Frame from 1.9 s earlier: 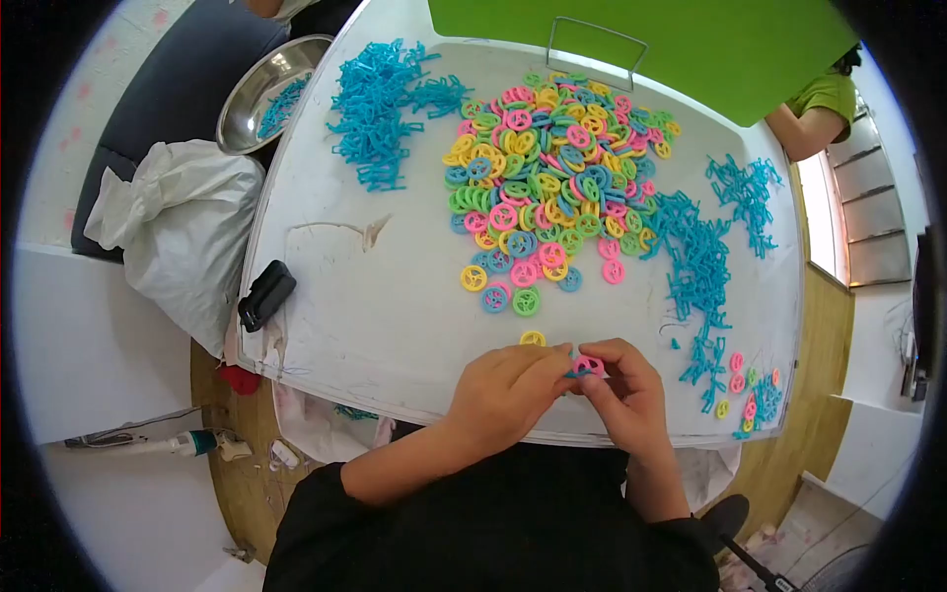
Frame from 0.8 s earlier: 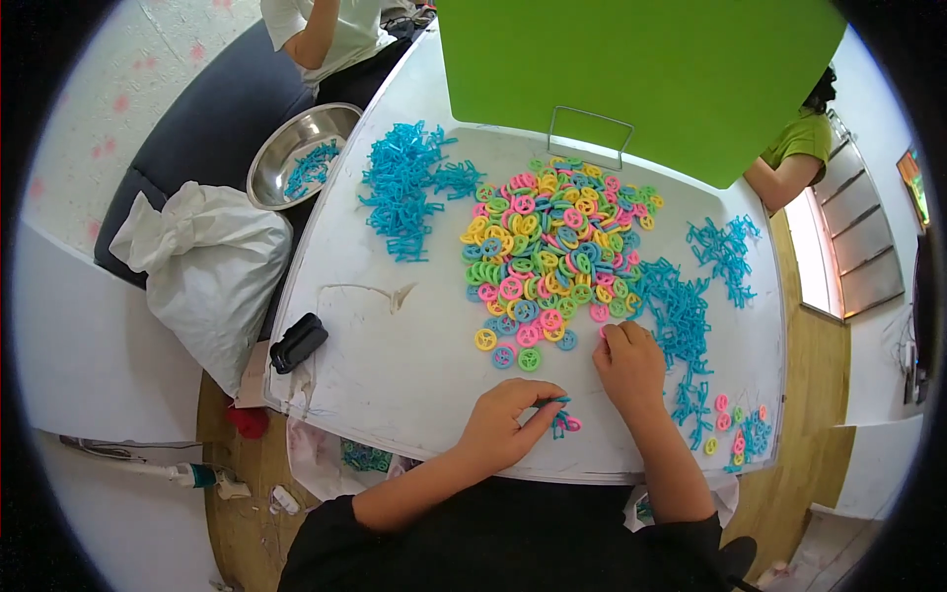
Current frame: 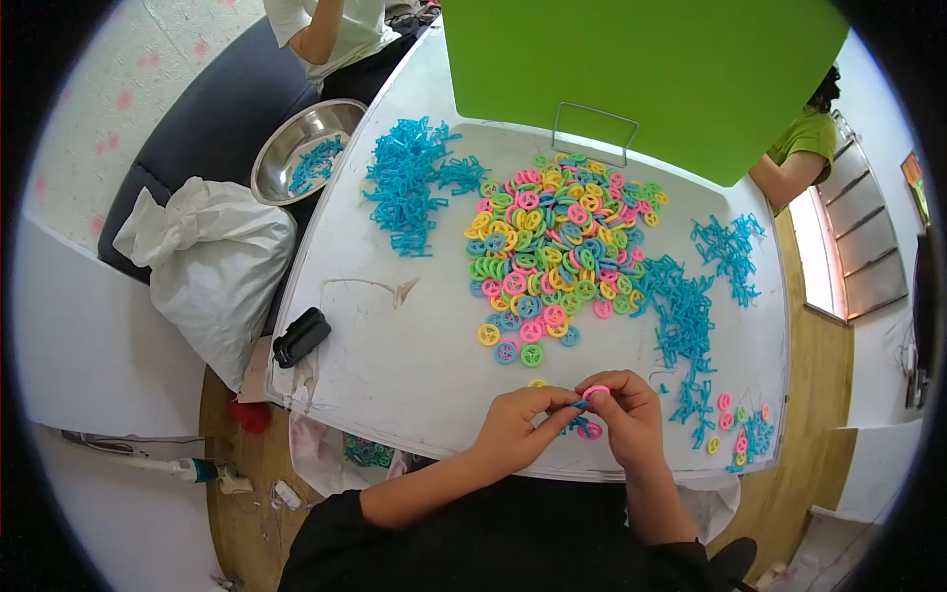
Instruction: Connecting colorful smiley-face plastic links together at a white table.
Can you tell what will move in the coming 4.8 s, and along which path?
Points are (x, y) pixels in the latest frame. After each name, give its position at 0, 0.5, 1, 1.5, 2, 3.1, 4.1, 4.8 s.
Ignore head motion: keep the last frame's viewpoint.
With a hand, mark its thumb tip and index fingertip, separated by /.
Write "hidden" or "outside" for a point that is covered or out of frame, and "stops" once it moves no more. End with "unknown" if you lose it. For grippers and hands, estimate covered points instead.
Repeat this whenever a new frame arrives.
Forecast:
blue toy bike frame with pink wheel: (583, 423) (582, 424) (582, 420) (279, 219) (100, 516) (522, 379) (585, 393) (572, 396)
pink plastic wheel: (595, 394) (588, 400) (623, 392) (699, 362) hidden (548, 378) (597, 370) (592, 382)
left hand: (573, 413)/(577, 399) (568, 412)/(572, 397) (569, 419)/(575, 405) (205, 219)/(236, 181) (76, 416)/(62, 441) (505, 376)/(514, 365) (573, 383)/(575, 368) (566, 391)/(567, 379)
right hand: (594, 395)/(593, 388) (588, 399)/(588, 397) (628, 383)/(626, 389) (705, 355)/(698, 360) (830, 419)/(804, 291) (547, 387)/(546, 379) (598, 365)/(594, 367) (588, 391)/(592, 356)

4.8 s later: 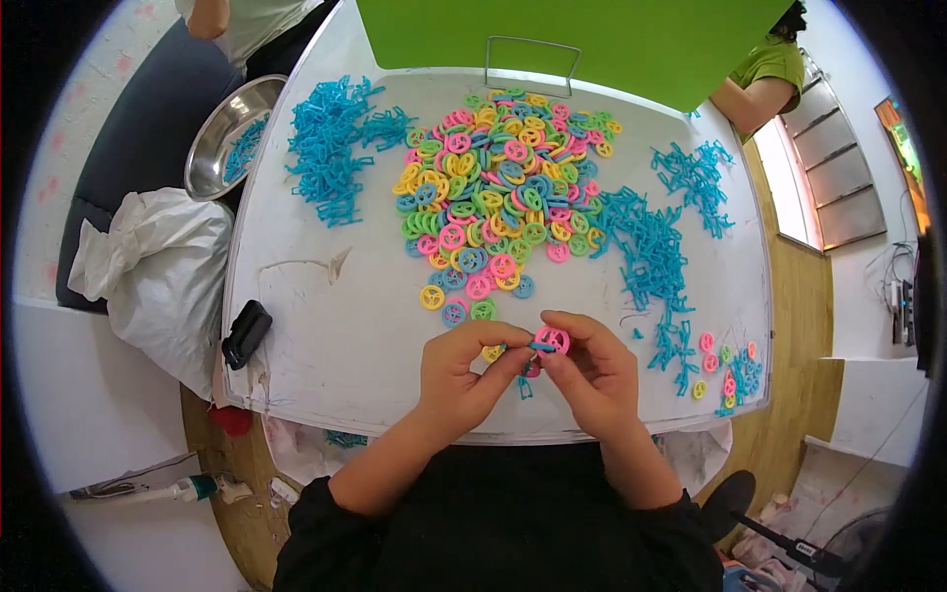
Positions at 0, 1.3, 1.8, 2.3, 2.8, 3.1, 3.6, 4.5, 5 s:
blue toy bike frame with pink wheel: (531, 358) (674, 469) hidden hidden hidden hidden hidden hidden hidden
pink plastic wheel: (552, 340) (688, 472) hidden hidden hidden hidden hidden hidden hidden
blue toy bike frame: (524, 385) (524, 385) (524, 385) (508, 443) (507, 396) (505, 395) (484, 392) (503, 390) (496, 385)
left hand: (524, 353)/(524, 339) (498, 343)/(516, 333) (508, 391)/(525, 380) (515, 435)/(520, 408) (508, 412)/(511, 377) (499, 408)/(499, 385) (484, 402)/(485, 385) (497, 398)/(502, 380) (490, 391)/(494, 374)
right hand: (549, 351)/(549, 310) (691, 466)/(701, 463) (596, 400)/(589, 384) (538, 433)/(523, 422) (530, 407)/(524, 398) (531, 375)/(528, 356) (521, 309)/(522, 283) (577, 293)/(573, 273) (542, 240)/(548, 227)

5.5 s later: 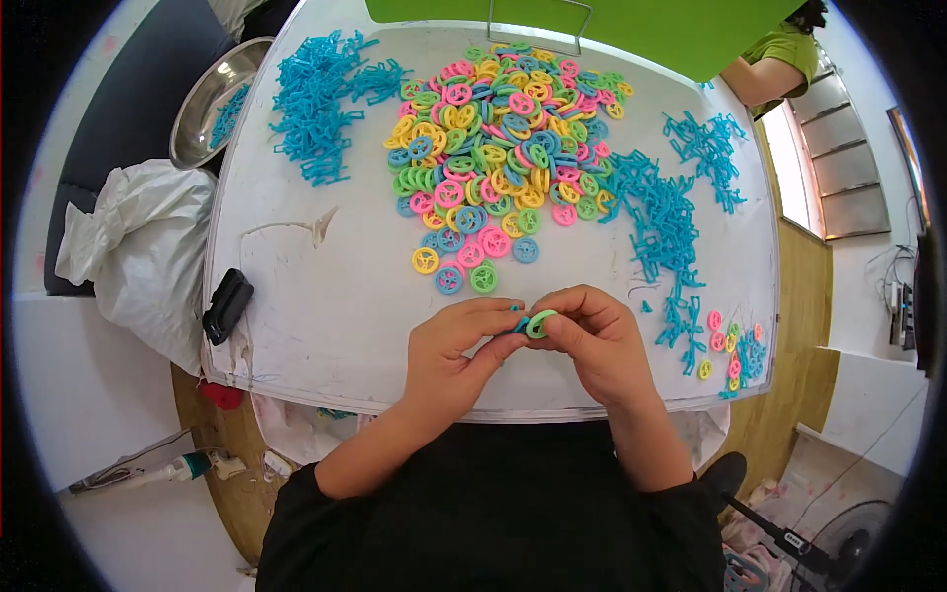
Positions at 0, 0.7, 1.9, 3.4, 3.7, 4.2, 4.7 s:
blue toy bike frame: (518, 326) (508, 340) (520, 362) (502, 347) (517, 336) (541, 338) (535, 353)
green plastic wheel: (542, 324) (538, 329) (540, 356) (529, 364) (532, 357) (540, 350) (534, 369)
green plastic wheel: hidden hidden hidden (534, 342) (545, 330) (556, 325) (547, 336)
left hand: (515, 340)/(518, 317) (518, 346)/(509, 305) (504, 393)/(512, 375) (516, 358)/(512, 326) (511, 339)/(516, 315) (527, 346)/(529, 329) (524, 352)/(520, 341)
right hand: (547, 319)/(537, 304) (537, 340)/(528, 305) (542, 356)/(524, 345) (536, 352)/(537, 337) (550, 332)/(551, 321) (550, 319)/(549, 314) (546, 346)/(546, 309)

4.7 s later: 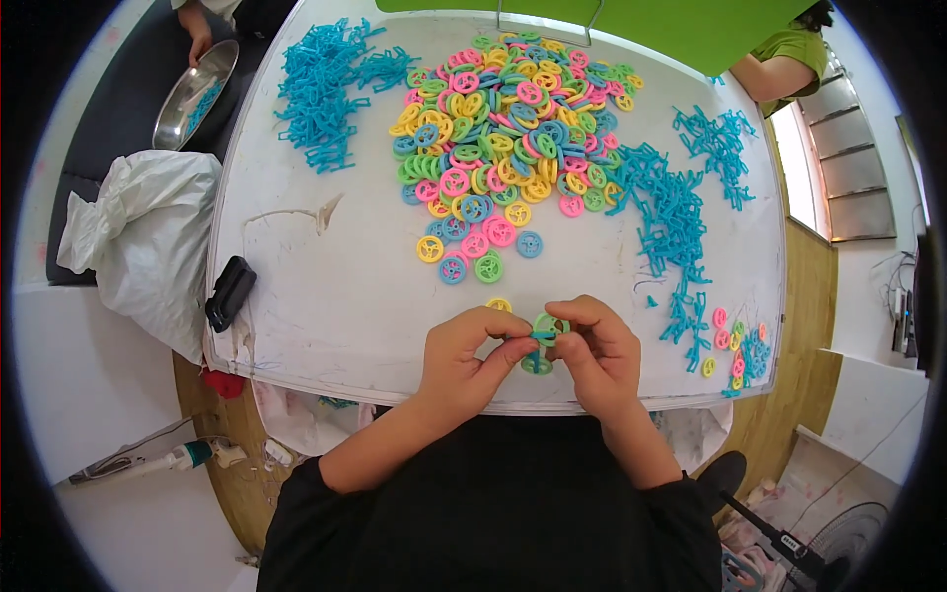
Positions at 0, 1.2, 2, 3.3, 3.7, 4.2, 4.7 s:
blue toy bike frame: (539, 345) (684, 429) hidden hidden hidden hidden hidden
green plastic wheel: (537, 361) (672, 429) hidden hidden hidden hidden hidden
green plastic wheel: (550, 329) (699, 426) hidden hidden hidden hidden hidden
blue toy bike frame: hidden hidden hidden (652, 278) (650, 285) (571, 336) (529, 355)
left hand: (528, 344)/(524, 332) (510, 344)/(514, 322) (473, 321)/(479, 313) (485, 333)/(491, 324) (488, 336)/(490, 326) (525, 344)/(527, 327) (518, 359)/(524, 343)
right hand: (550, 339)/(550, 301) (691, 434)/(692, 423) (593, 268)/(591, 254) (648, 275)/(657, 266) (647, 284)/(654, 276) (603, 346)/(612, 340) (542, 373)/(547, 364)

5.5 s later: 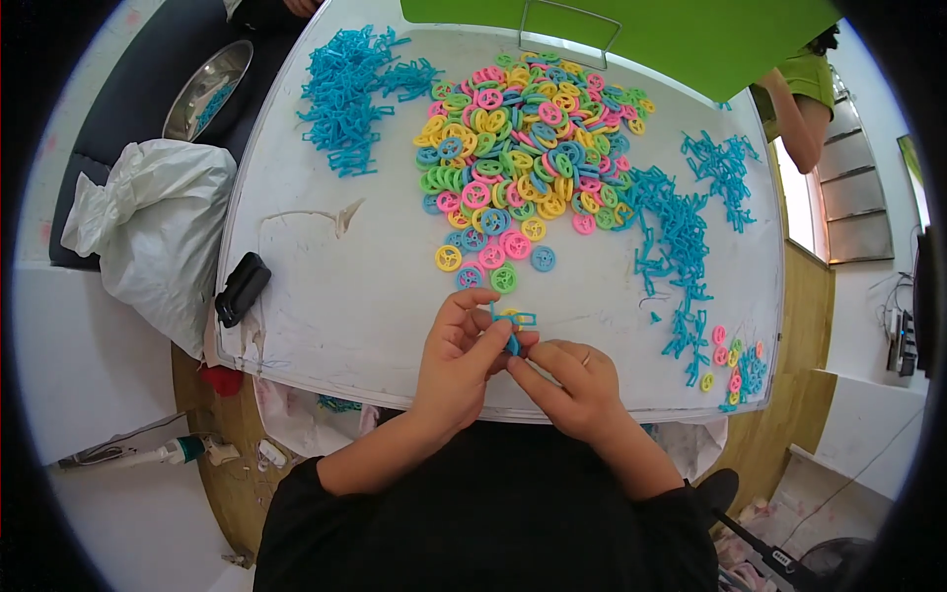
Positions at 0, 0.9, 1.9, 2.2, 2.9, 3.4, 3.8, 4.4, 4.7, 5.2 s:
blue toy bike frame: (512, 327) (514, 356) (533, 332) (531, 331) (543, 356) (567, 414) (565, 429) (542, 432) (532, 441) (521, 427)
light blue plastic wheel: (543, 259) (543, 259) (549, 324) (554, 328) (559, 359) (580, 414) (577, 432) (561, 428) (549, 440) (540, 425)
left hand: (504, 326)/(494, 295) (510, 368)/(512, 347) (521, 346)/(527, 327) (520, 343)/(521, 323) (533, 368)/(536, 349) (552, 423)/(560, 410) (550, 438)/(555, 427) (532, 441)/(534, 430) (525, 449)/(527, 440) (512, 432)/(514, 425)
right hand: (529, 375)/(520, 363) (577, 277)/(576, 259) (556, 315)/(557, 321) (557, 317)/(555, 324) (558, 355)/(564, 351) (579, 408)/(584, 404) (578, 421)/(582, 419) (565, 420)/(561, 398) (554, 430)/(558, 420) (537, 419)/(546, 407)

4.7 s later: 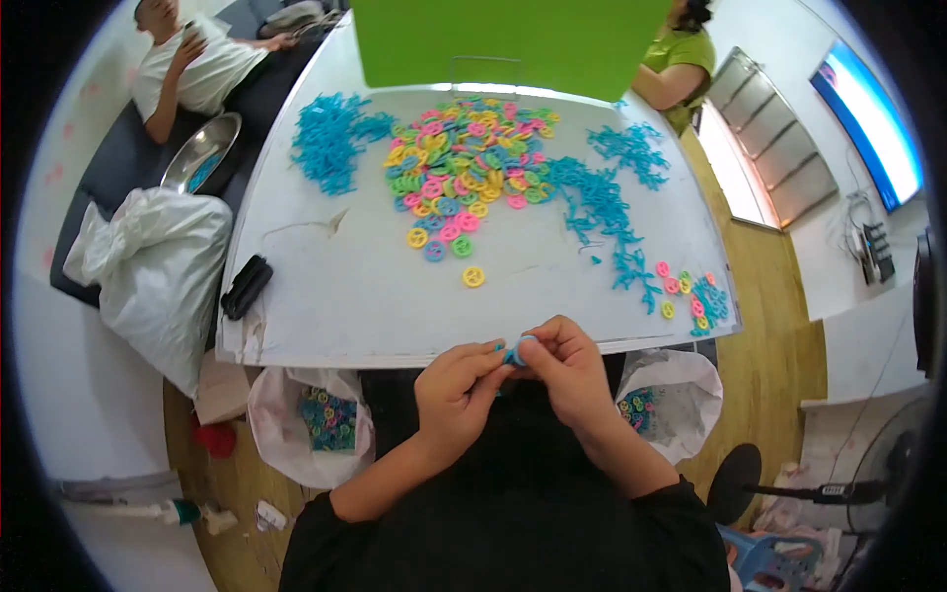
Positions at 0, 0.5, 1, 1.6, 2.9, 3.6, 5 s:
blue toy bike frame: (509, 357) (497, 349) (533, 296) (517, 284) (495, 297) (478, 291) (483, 286)
light blue plastic wheel: (524, 351) (514, 342) (546, 287) (538, 273) (509, 294) (492, 289) (499, 286)
left hand: (506, 369)/(504, 354) (491, 359)/(490, 346) (523, 309)/(521, 287) (524, 301)/(520, 265) (484, 296)/(489, 285) (468, 284)/(469, 277) (471, 281)/(475, 272)
right hand: (526, 343)/(529, 338) (510, 339)/(516, 332) (541, 289)/(538, 273) (545, 297)/(532, 259) (532, 277)/(525, 272) (478, 216)/(472, 204) (509, 256)/(502, 251)

